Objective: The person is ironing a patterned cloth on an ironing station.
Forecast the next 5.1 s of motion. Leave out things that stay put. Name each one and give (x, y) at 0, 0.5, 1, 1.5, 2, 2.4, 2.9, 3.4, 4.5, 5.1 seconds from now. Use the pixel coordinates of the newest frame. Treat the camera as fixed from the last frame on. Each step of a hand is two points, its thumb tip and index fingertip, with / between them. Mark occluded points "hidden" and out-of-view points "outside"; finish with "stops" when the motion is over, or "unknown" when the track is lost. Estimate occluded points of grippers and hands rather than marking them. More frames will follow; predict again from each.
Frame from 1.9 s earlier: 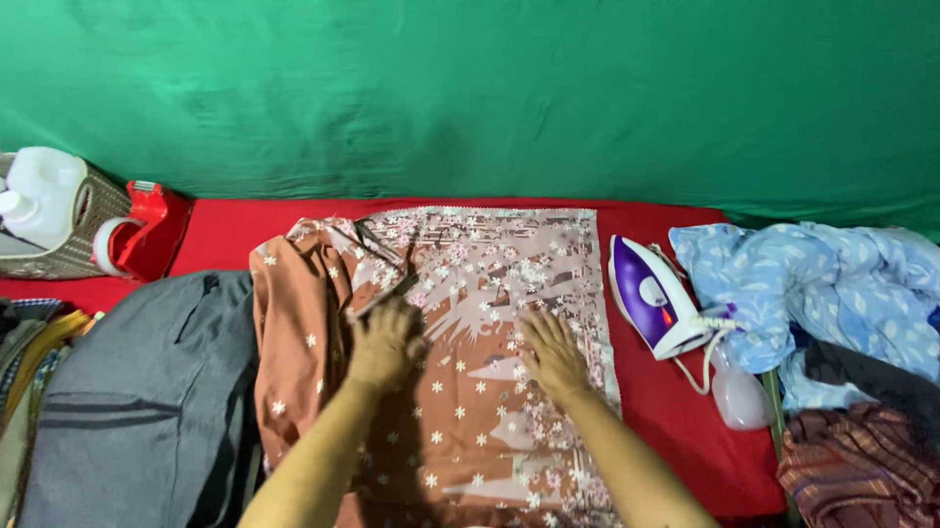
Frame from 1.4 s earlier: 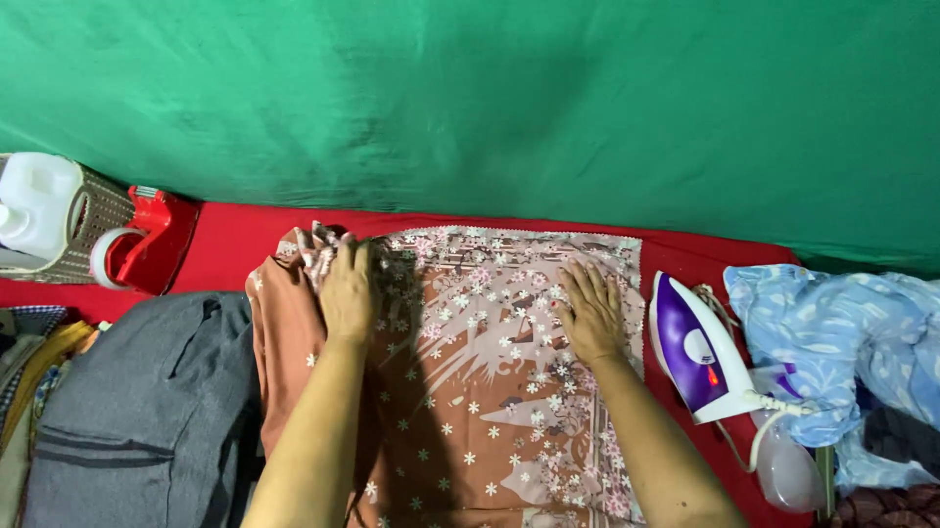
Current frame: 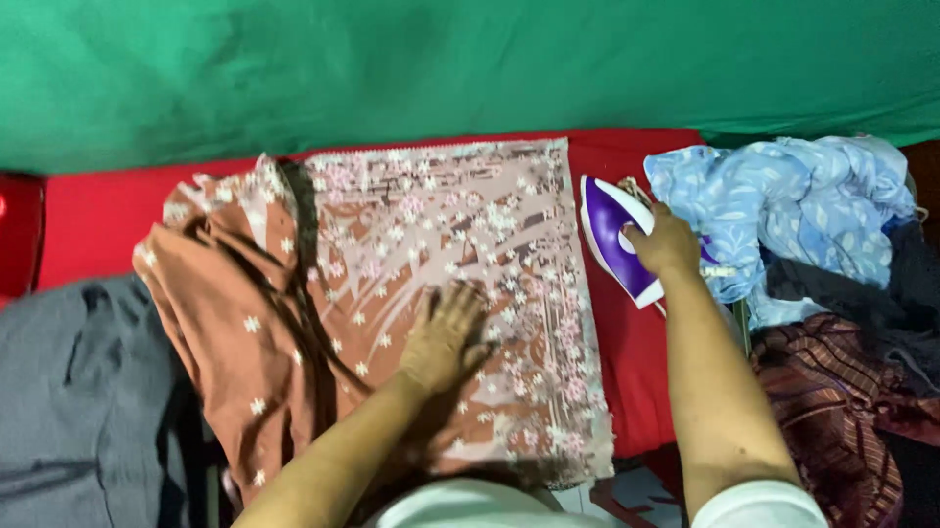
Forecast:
brown floral patterned cloth: (389, 315) (389, 315) (380, 345) (374, 326) (390, 324) (382, 344) (380, 298) (383, 302) (385, 313) (351, 313)
purple and white iron: (624, 239) (490, 355) (500, 427) (392, 428) (288, 420) (448, 357) (353, 369) (381, 370) (332, 310) (327, 268)
left hand: (492, 343)/(482, 288) (553, 482)/(568, 449) (271, 454)/(227, 438) (270, 462)/(226, 468) (262, 466)/(236, 460) (303, 412)/(299, 377) (214, 319)/(197, 302) (249, 258)/(233, 227) (257, 202)/(252, 196) (243, 148)/(249, 145)
right hand: (627, 229)/(655, 211) (486, 361)/(503, 324) (502, 430)/(505, 394) (389, 424)/(398, 388) (268, 426)/(277, 390) (440, 353)/(453, 319) (340, 380)/(351, 337) (373, 381)/(398, 347) (316, 317)/(349, 292) (313, 266)/(350, 245)

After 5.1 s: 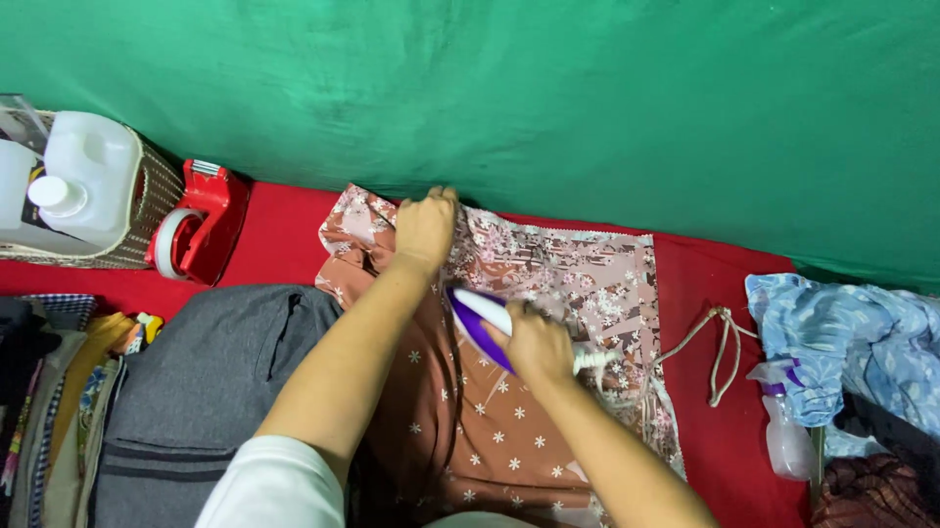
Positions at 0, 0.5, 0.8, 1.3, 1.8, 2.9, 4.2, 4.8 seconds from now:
brown floral patterned cloth: (485, 367) (480, 355) (501, 357) (495, 365) stops
purple and white iron: (493, 329) (493, 254) (545, 424) (593, 327) (609, 437) (636, 450) (607, 425) (698, 284)
left hand: (442, 204)/(445, 202) (416, 272)/(414, 257) (481, 289)/(487, 259) (504, 358)/(482, 313) (503, 360)/(484, 312) (493, 349)/(476, 304) (545, 346)/(543, 300) (511, 255)/(495, 217)
right hand: (485, 325)/(518, 312) (479, 233)/(504, 213) (543, 439)/(560, 411) (592, 322)/(617, 303) (609, 448)/(627, 429) (674, 262)/(680, 259) (600, 426)/(619, 408) (696, 270)/(710, 246)

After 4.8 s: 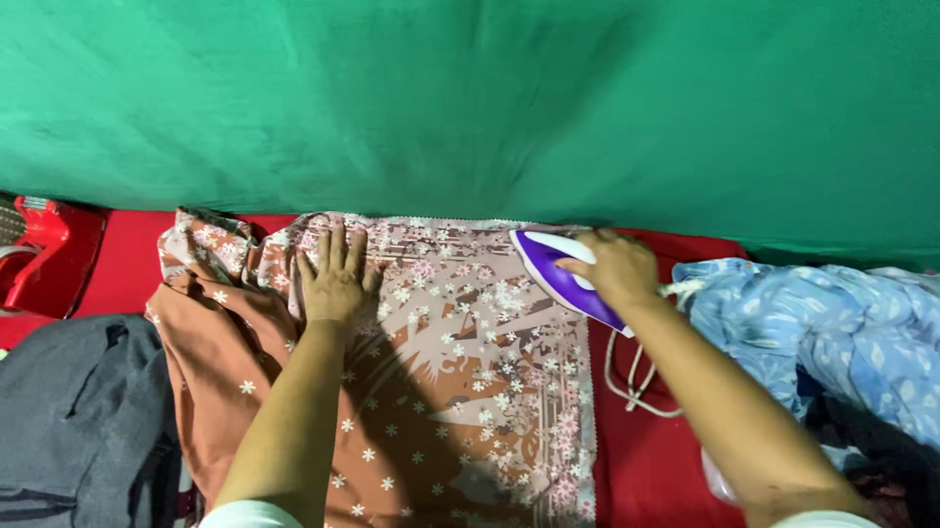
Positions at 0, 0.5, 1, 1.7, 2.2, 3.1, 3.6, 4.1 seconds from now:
brown floral patterned cloth: (397, 374) (389, 371) (366, 372) (363, 395) (363, 395) (357, 419) (365, 432) (361, 440)
purple and white iron: (573, 277) (500, 259) (319, 239) (531, 284) (344, 391) (428, 472) (607, 464) (623, 501)
left hand: (377, 267)/(357, 231) (254, 228)/(252, 221) (270, 237)/(252, 225) (360, 364)/(323, 320) (316, 439)/(287, 404) outside/(340, 510) (342, 513)/(344, 494) outside/(308, 514)
right hand: (558, 263)/(578, 235) (494, 263)/(524, 242) (309, 236)/(346, 217) (524, 270)/(553, 252) (331, 386)/(361, 352) (417, 447)/(449, 425) (607, 428)/(638, 426) (441, 471)/(435, 468)

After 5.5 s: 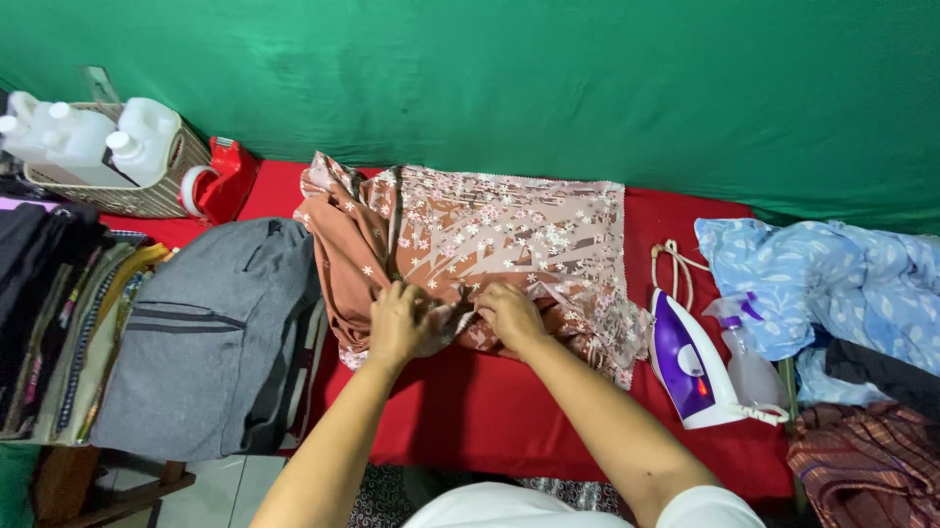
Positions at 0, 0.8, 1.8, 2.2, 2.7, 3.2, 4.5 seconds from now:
brown floral patterned cloth: (477, 264) (503, 278) (488, 297) (525, 220) (549, 213) (562, 168) (519, 303)
left hand: (426, 316)/(421, 301) (336, 210)/(338, 210) (395, 302)/(350, 304) (424, 190)/(421, 177) (400, 160)/(385, 128) (308, 109)/(318, 50) (343, 397)/(340, 396)
right hand: (481, 313)/(477, 307) (692, 225)/(686, 204) (612, 296)/(629, 281) (693, 193)/(700, 181) (761, 174)/(755, 166) (853, 97)/(848, 67) (640, 423)/(638, 419)

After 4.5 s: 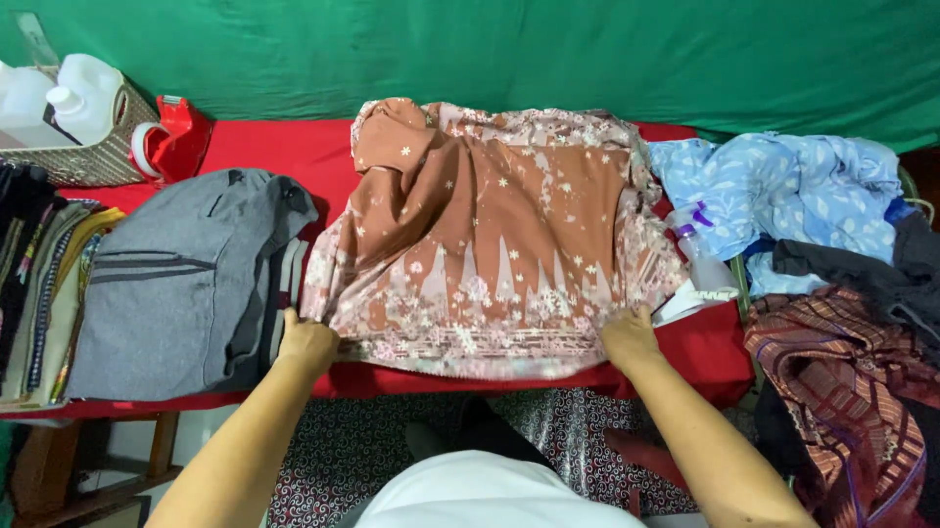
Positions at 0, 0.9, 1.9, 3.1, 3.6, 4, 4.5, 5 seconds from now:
left hand: (327, 345)/(324, 345) (388, 159)/(362, 151) (397, 169)/(371, 155) (429, 358)/(442, 289) (376, 382)/(382, 366) (351, 375)/(356, 366) (414, 296)/(418, 269) (367, 174)/(342, 167)
right hand: (615, 340)/(614, 338) (546, 133)/(540, 108) (568, 139)/(573, 132) (586, 314)/(578, 298) (607, 338)/(600, 333) (616, 344)/(605, 335) (546, 271)/(547, 252) (582, 150)/(600, 142)

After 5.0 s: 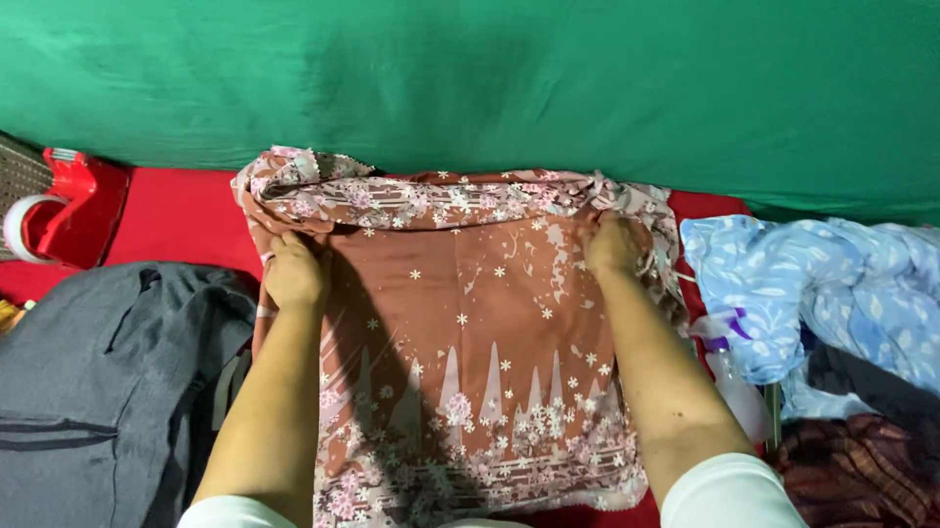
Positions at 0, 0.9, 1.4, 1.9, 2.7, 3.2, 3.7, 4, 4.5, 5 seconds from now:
brown floral patterned cloth: (455, 323) (465, 333) (465, 333) (465, 333) (459, 352) (470, 426) (470, 426) (470, 426) (470, 386) (470, 371)
purple and white iron: (706, 471) (706, 471) (706, 471) (706, 471) (706, 471) (833, 444) (625, 386) (567, 302) (512, 332) (593, 494)
left hand: (323, 252)/(291, 241) (357, 314)/(330, 274) (369, 421)/(331, 377) (359, 459)/(315, 426) (574, 496)/(576, 446) (597, 495)/(619, 476) (577, 513)/(595, 479) outside/(578, 501) (410, 503)/(392, 493) (370, 486)/(358, 479)
right hand: (583, 226)/(605, 216) (550, 270)/(566, 232) (558, 389)/(588, 355) (601, 468)/(603, 443) (693, 379)/(690, 347) (808, 412)/(804, 359) (607, 345)/(615, 311) (547, 268)/(566, 234) (508, 304)/(499, 275) (579, 487)/(568, 438)

